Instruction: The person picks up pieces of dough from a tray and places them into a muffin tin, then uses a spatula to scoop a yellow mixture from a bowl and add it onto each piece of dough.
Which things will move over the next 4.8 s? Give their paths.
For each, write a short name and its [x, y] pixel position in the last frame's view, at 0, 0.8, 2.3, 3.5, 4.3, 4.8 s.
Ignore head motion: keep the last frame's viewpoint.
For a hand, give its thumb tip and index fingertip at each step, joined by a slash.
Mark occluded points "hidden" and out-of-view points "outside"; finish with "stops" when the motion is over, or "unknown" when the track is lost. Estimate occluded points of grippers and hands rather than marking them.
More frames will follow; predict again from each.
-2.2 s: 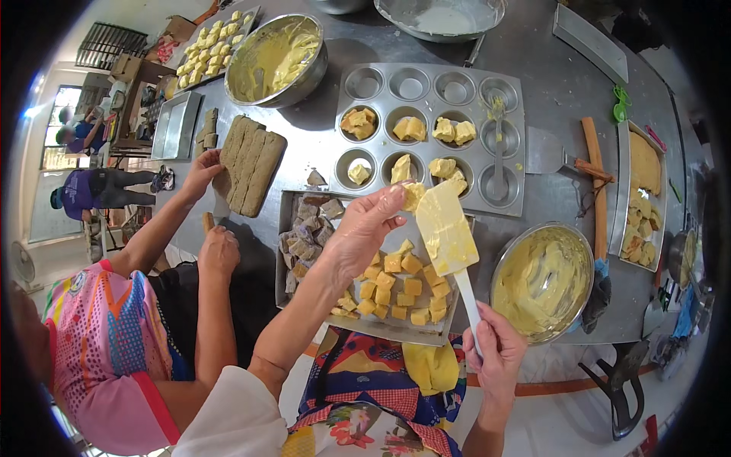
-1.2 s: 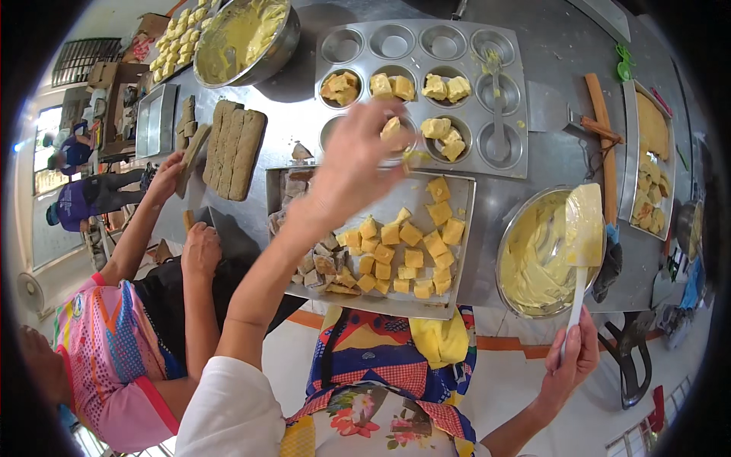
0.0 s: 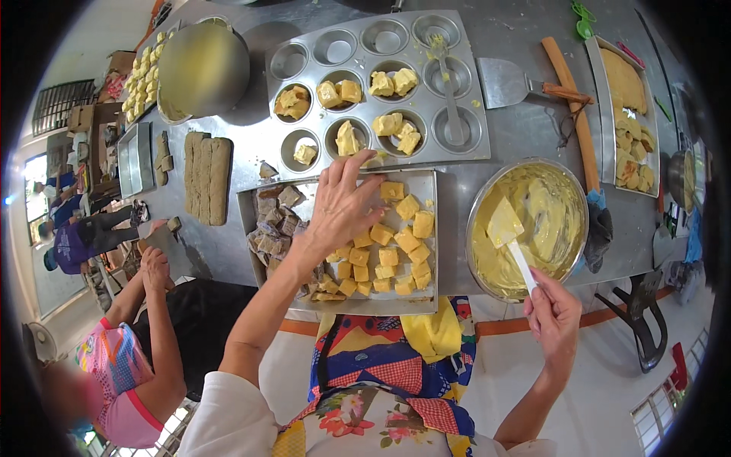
white-handled rubber spatula: [513, 242] [541, 288] [587, 283] [598, 275] [589, 282] [586, 279]
yellow dough cube: [372, 185] [492, 242] [562, 263] [582, 270] [564, 251] [565, 229]
left hand: [376, 211]/[382, 183] [463, 249]/[470, 221] [542, 263]/[535, 240] [546, 265]/[558, 241] [544, 258]/[527, 210] [544, 238]/[533, 204]
right hand: [537, 290]/[530, 269] [550, 358]/[558, 340] [584, 343]/[599, 332] [593, 331]/[605, 320] stops

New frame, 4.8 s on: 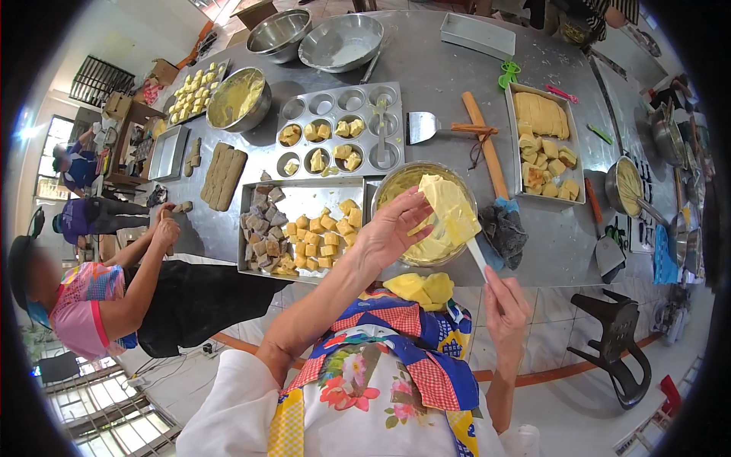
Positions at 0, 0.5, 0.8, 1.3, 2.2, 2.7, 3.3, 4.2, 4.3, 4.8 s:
white-handled rubber spatula: [467, 232] [471, 242] [487, 239] [490, 245] [474, 234] [489, 243] [485, 229] [451, 233] [460, 233] [482, 219]
yellow dough cube: [428, 186] [425, 201] [425, 203] [424, 197] [434, 191] [431, 189] [332, 133] [301, 151] stops
left hand: [417, 196]/[419, 186] [419, 211]/[414, 160] [416, 210]/[412, 166] [417, 210]/[409, 150] [422, 196]/[421, 178] [412, 194]/[421, 195] [325, 139]/[311, 120] [294, 156]/[280, 135] [289, 154]/[277, 129] [339, 216]/[357, 183]
right hand: [491, 287]/[491, 268] [503, 293]/[502, 274] [515, 296]/[512, 279] [512, 303]/[507, 288] [493, 295]/[496, 275] [509, 302]/[511, 282] [505, 290]/[507, 269] [475, 290]/[475, 268] [480, 292]/[482, 271] [497, 283]/[501, 262]

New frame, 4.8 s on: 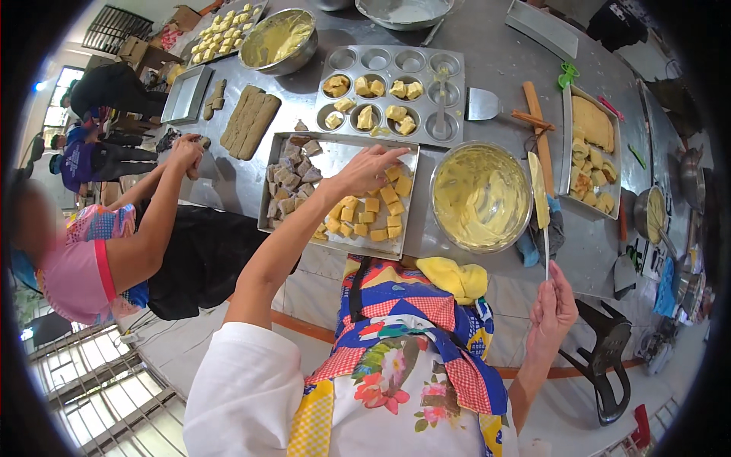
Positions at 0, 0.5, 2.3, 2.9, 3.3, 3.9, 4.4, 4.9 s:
white-handled rubber spatula: [543, 217] [505, 228] [508, 234] [532, 229] [538, 227] [539, 228] [541, 230] [542, 213]
yellow dough cube: [393, 173] [384, 160] [463, 182] [486, 194] [488, 187] [496, 188] [495, 181] [484, 159]
left hand: [380, 182]/[408, 149] [381, 173]/[388, 135] [458, 185]/[462, 169] [478, 208]/[474, 157] [478, 205]/[474, 150] [480, 204]/[481, 149] [481, 197]/[476, 143] [474, 166]/[470, 140]
right hand: [546, 285]/[552, 264] [525, 275]/[526, 261] [535, 292]/[540, 272] [553, 293]/[559, 273] [557, 292]/[563, 271] [558, 289]/[551, 276] [558, 292]/[552, 277] [546, 287]/[549, 268]

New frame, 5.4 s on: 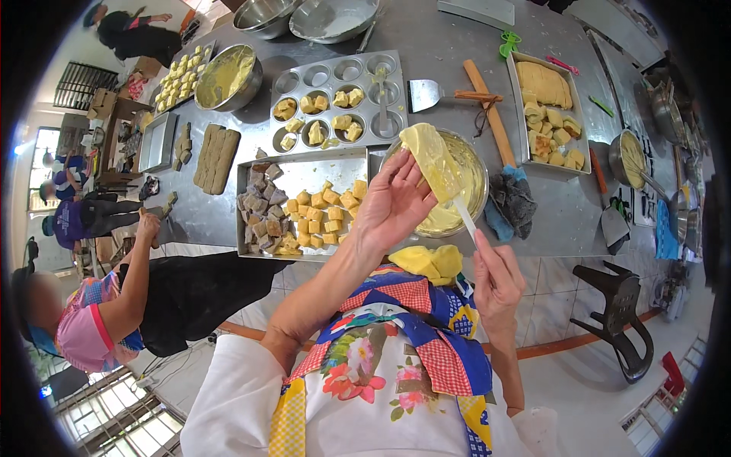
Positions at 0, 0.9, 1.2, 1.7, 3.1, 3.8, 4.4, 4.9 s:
white-handled rubber spatula: [451, 190] [482, 194] [481, 191] [480, 187] [488, 211] [463, 210] [475, 205] [448, 192]
yellow dough cube: [408, 139] [417, 162] [418, 170] [417, 156] [394, 156] [337, 82] [328, 84] [328, 84]
left hand: [399, 152]/[419, 144] [410, 174]/[411, 127] [412, 178]/[416, 132] [413, 156]/[412, 128] [388, 171]/[360, 115] [335, 87]/[324, 65] [307, 86]/[305, 58] [351, 200]/[357, 165]
right hand: [479, 255]/[480, 233] [511, 260]/[514, 239] [515, 257]/[515, 235] [508, 255]/[511, 233] [532, 267]/[529, 246] [500, 265]/[498, 246] [508, 252]/[501, 236] [481, 210]/[479, 207]

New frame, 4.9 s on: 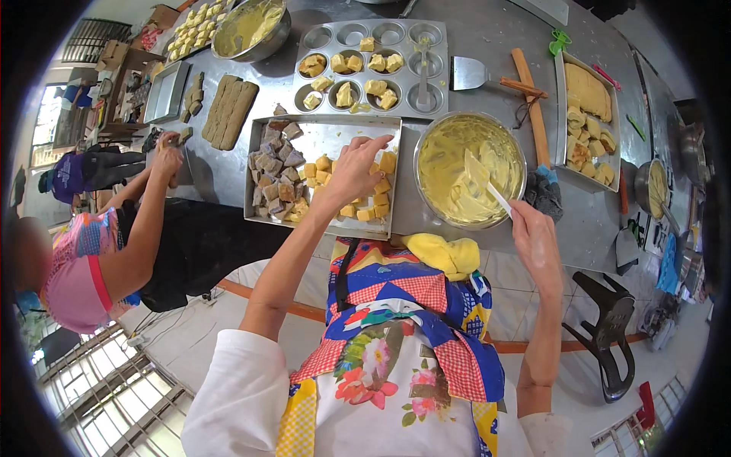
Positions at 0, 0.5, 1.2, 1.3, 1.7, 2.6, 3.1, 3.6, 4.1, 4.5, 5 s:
white-handled rubber spatula: [487, 184] [458, 190] [466, 189] [472, 186] [457, 188] [494, 202] [505, 193] [520, 201] [512, 200] [516, 190] [511, 204]
yellow dough cube: [388, 162] [388, 162] [387, 151] [389, 147] [399, 148] [460, 155] [468, 152] [456, 144] [447, 142] [465, 151] [468, 144]
left hand: [377, 172]/[389, 136] [384, 177]/[391, 130] [385, 163]/[377, 116] [384, 160]/[369, 114] [393, 165]/[372, 109] [449, 175]/[435, 101] [455, 174]/[438, 98] [447, 160]/[425, 97] [438, 148]/[425, 103] [452, 169]/[433, 93] [449, 168]/[448, 91]
right hand: [517, 210]/[514, 207] [486, 213]/[482, 207] [505, 224]/[494, 219] [504, 221]/[495, 216] [485, 210]/[481, 202] [521, 267]/[523, 245] [528, 260]/[533, 238] [540, 271]/[544, 250] [538, 270]/[541, 248] [538, 257]/[542, 236] [537, 272]/[542, 250]

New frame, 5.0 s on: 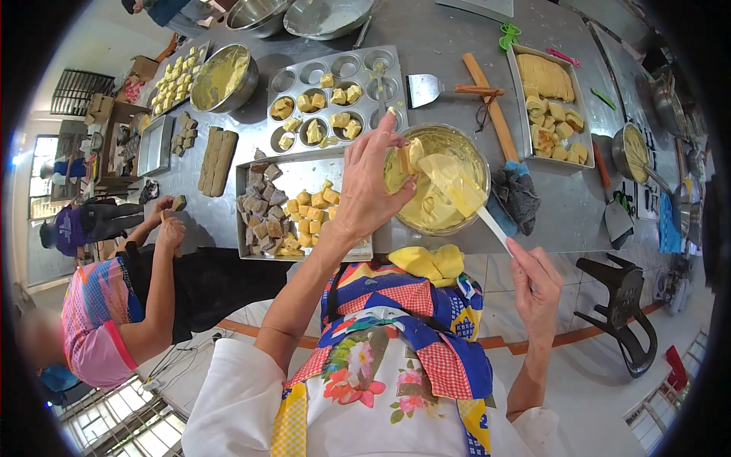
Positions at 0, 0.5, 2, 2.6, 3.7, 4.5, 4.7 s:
white-handled rubber spatula: [472, 202] [481, 190] [486, 192] [475, 201] [477, 195] [480, 199] [471, 205]
yellow dough cube: [412, 155] [416, 155] [401, 141] [373, 132] [275, 106] [350, 162] [351, 160]
left hand: [408, 181]/[388, 112] [414, 175]/[375, 106] [403, 160]/[371, 122] [370, 142]/[341, 116] [285, 115]/[248, 102] [357, 175]/[317, 150] [362, 175]/[317, 149]
right hand: [513, 262]/[511, 239] [519, 255]/[519, 234] [517, 255]/[517, 235] [510, 259]/[508, 239] [511, 249]/[508, 231] [522, 244]/[514, 227] [508, 249]/[503, 231]

